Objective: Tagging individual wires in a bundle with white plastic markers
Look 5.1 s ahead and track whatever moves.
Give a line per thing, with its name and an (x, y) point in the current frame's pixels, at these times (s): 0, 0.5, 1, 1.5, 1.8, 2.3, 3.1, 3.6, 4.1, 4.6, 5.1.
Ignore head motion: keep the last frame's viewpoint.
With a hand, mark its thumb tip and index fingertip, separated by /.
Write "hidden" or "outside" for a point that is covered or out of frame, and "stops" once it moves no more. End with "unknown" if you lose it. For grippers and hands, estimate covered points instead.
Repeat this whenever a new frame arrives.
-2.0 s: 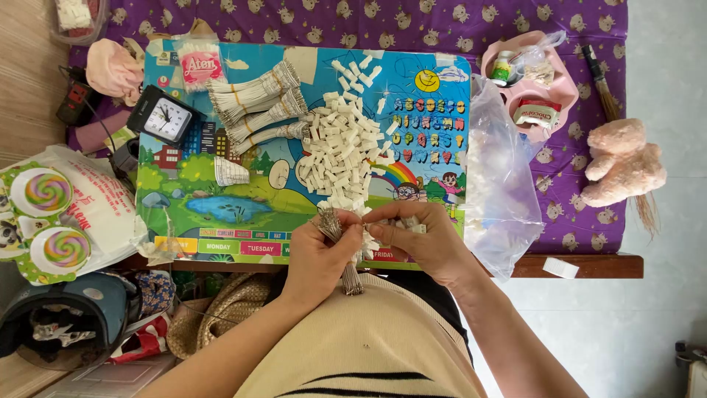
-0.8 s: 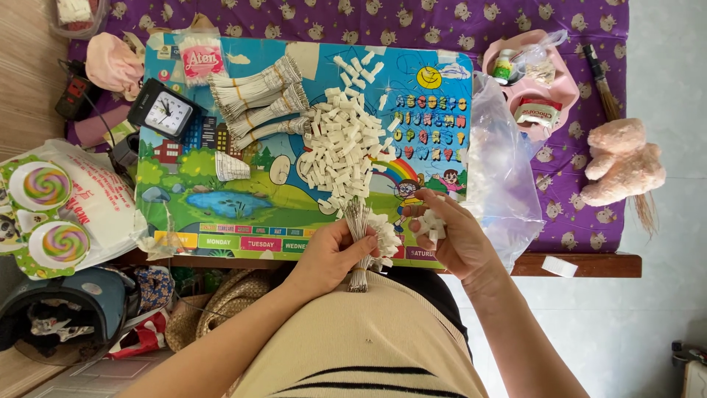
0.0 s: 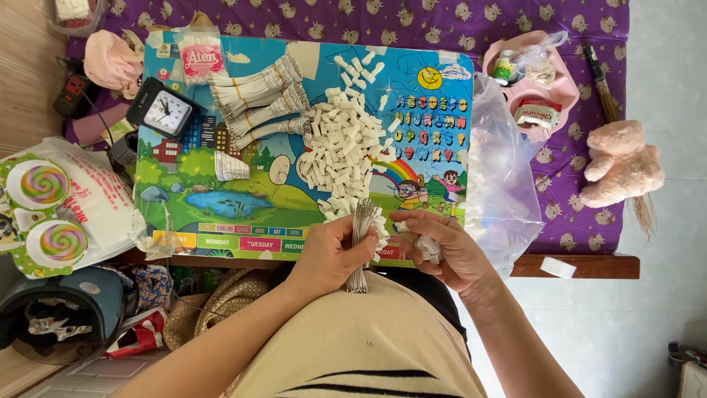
handful of white plastic markers: (428, 248) (412, 254) (423, 253) (415, 246) (415, 246) (431, 228) (424, 242) (421, 242) (416, 241) (411, 246) (408, 248)
left hand: (374, 239)/(373, 241) (370, 238)/(372, 242) (370, 234)/(368, 244) (372, 238)/(367, 250) (373, 238)/(371, 253) (373, 232)/(377, 233) (376, 235)/(377, 238) (367, 242)/(369, 249) (359, 232)/(362, 241) (367, 233)/(364, 251) (370, 230)/(371, 244)
right hand: (412, 226)/(395, 217) (394, 239)/(375, 221) (401, 229)/(390, 219) (385, 238)/(377, 228) (386, 240)/(378, 231) (429, 215)/(416, 197) (410, 216)/(404, 222) (399, 220)/(398, 224) (389, 222)/(390, 226) (387, 223)/(385, 231) (394, 216)/(388, 225)

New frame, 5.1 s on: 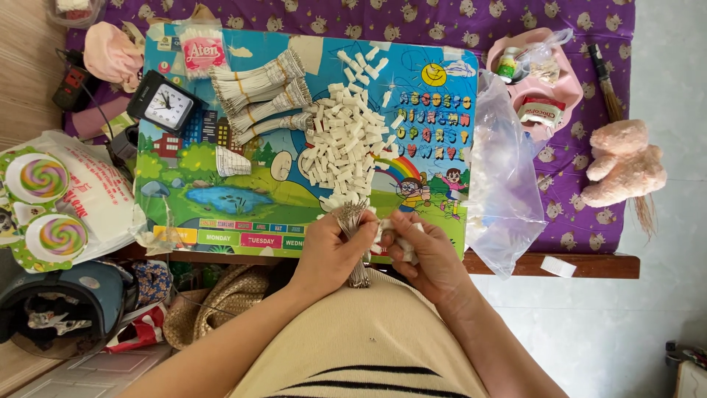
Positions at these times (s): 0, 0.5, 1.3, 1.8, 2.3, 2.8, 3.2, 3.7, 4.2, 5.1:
handful of white plastic markers: (410, 245) (431, 229) (428, 233) (425, 232) (413, 239) (409, 241) (434, 219) (428, 232) (426, 235) (421, 234)
left hand: (372, 226)/(373, 241) (376, 230)/(376, 233) (380, 236)/(369, 247) (384, 238)/(371, 249) (383, 236)/(370, 246) (381, 231)/(369, 248) (376, 230)/(383, 225) (376, 238)/(376, 242) (379, 239)/(374, 247) (372, 220)/(382, 216)
right hand: (396, 213)/(390, 222) (417, 212)/(406, 199) (402, 207)/(399, 214) (400, 205)/(397, 214) (388, 208)/(386, 222) (381, 212)/(379, 225) (430, 220)/(423, 189) (411, 213)/(404, 209) (403, 202)/(401, 216) (418, 198)/(407, 210)

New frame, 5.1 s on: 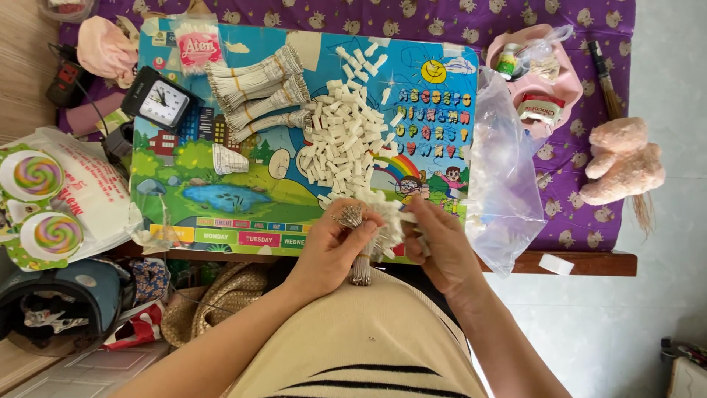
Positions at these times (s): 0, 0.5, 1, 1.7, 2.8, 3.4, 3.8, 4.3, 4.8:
handful of white plastic markers: (421, 235) (434, 230) (422, 242) (406, 237) (419, 237) (417, 229) (419, 225) (413, 234) (412, 233)
left hand: (371, 222)/(381, 218) (377, 239)/(371, 240) (385, 246)/(384, 246) (382, 242)/(379, 244) (379, 236)/(375, 240) (381, 239)/(380, 239) (378, 240)/(380, 244) (382, 239)/(382, 248) (380, 235)/(378, 251)
right hand: (417, 199)/(406, 212) (438, 207)/(411, 195) (418, 212)/(403, 209) (416, 195)/(403, 203) (422, 208)/(408, 207) (418, 221)/(407, 199) (414, 211)/(404, 200) (407, 198)/(399, 202) (407, 195)/(396, 203)

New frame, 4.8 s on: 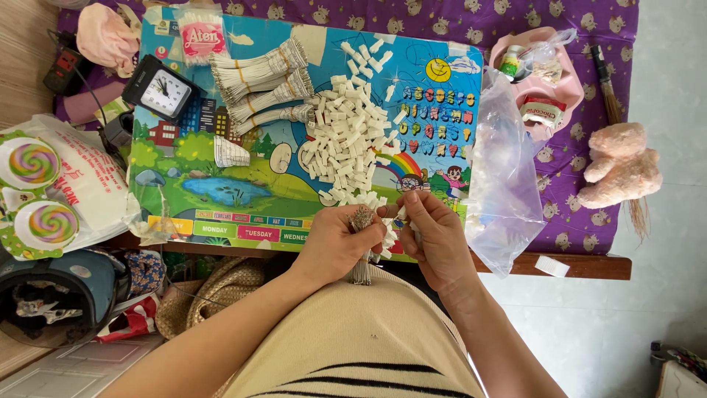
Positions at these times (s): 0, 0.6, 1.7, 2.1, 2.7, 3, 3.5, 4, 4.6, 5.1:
handful of white plastic markers: (415, 230) hidden (437, 241) (424, 265) (415, 238) (412, 255) (421, 247) (424, 244) (428, 241) (408, 220)
left hand: (384, 232)/(381, 247) (376, 231)/(378, 242) (383, 239)/(380, 234) (378, 240)/(379, 235) (379, 235)/(378, 239) (381, 233)/(379, 238) (376, 233)/(371, 244) (372, 229)/(364, 247) (386, 231)/(396, 234) (377, 237)/(376, 237)
right hand: (411, 192)/(400, 200) (401, 203)/(392, 213) (440, 221)/(434, 204) (404, 233)/(394, 231) (410, 215)/(396, 210) (391, 235)/(383, 217) (408, 218)/(402, 206) (392, 222)/(388, 214) (419, 215)/(414, 206) (415, 229)/(413, 212)

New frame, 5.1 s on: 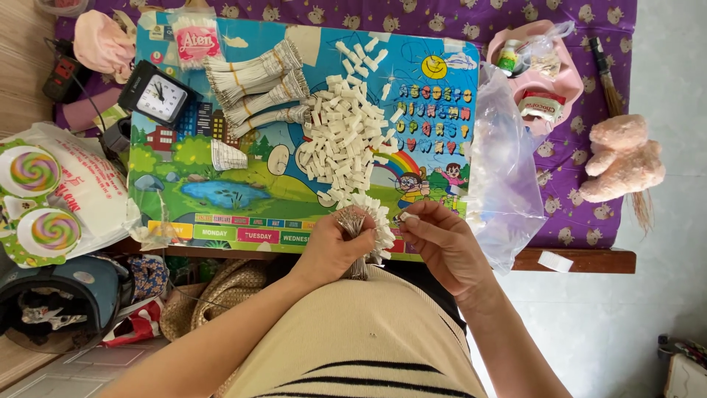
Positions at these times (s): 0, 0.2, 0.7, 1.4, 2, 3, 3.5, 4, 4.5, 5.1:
bundle of wires with white markers: (359, 232) (355, 231) (353, 226) (354, 226) (355, 223) (339, 204) (341, 206) (341, 224) (330, 201) (333, 222)
handful of white plastic markers: (405, 218) (402, 222) (402, 224) (390, 228) hidden hidden hidden hidden hidden hidden
handful of white plastic markers: hidden hidden hidden hidden hidden hidden (390, 89) (400, 130) (416, 191) (430, 226)
left hand: (375, 235)/(373, 236) (376, 232)/(377, 229) (377, 229)/(377, 230) (383, 232)/(380, 232) (369, 222)/(372, 221) (341, 204)/(343, 208) (341, 211)/(348, 213) (342, 214)/(348, 224) (350, 202)/(346, 205) (363, 230)/(358, 253)
right hand: (412, 227)/(410, 210) (405, 230)/(402, 211) (410, 219)/(399, 217) (397, 218)/(387, 223) (385, 213)/(375, 218) (368, 94)/(362, 80) (379, 77)/(390, 102) (402, 116)/(391, 104) (402, 175)/(389, 158) (417, 205)/(394, 212)

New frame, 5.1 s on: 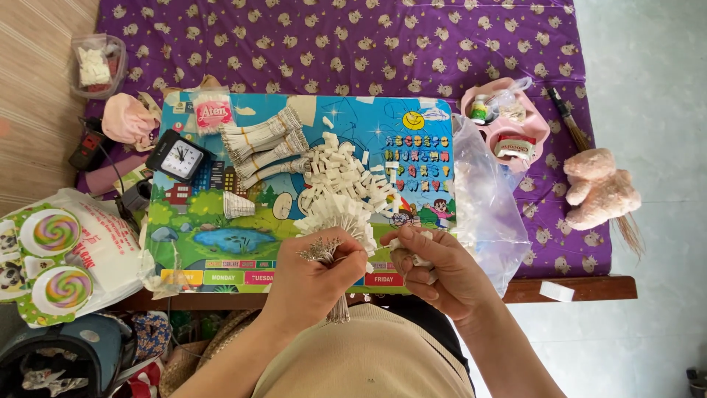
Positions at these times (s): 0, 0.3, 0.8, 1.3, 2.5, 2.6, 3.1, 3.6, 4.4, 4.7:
bundle of wires with white markers: (335, 249) (333, 252) (330, 256) (341, 261) (350, 257) (348, 256) (347, 260) (344, 253) stops
handful of white plastic markers: (418, 251) (414, 253) (411, 255) (405, 266) (385, 271) (383, 270) (396, 253) (403, 251) stops
left hand: (360, 254)/(357, 273) (360, 261)/(355, 278) (359, 263)/(358, 273) (367, 270)/(369, 276) (354, 241)/(354, 238) (348, 233)/(358, 241) (366, 250)/(361, 252) stops
right hand: (405, 234)/(387, 242) (400, 231)/(382, 242) (397, 223)/(392, 248) (383, 238)/(391, 259) (378, 254)/(369, 245) (373, 253)/(362, 240) (382, 243)/(379, 229) (385, 246)/(380, 238) (382, 244)/(374, 241) (381, 242)/(375, 244)

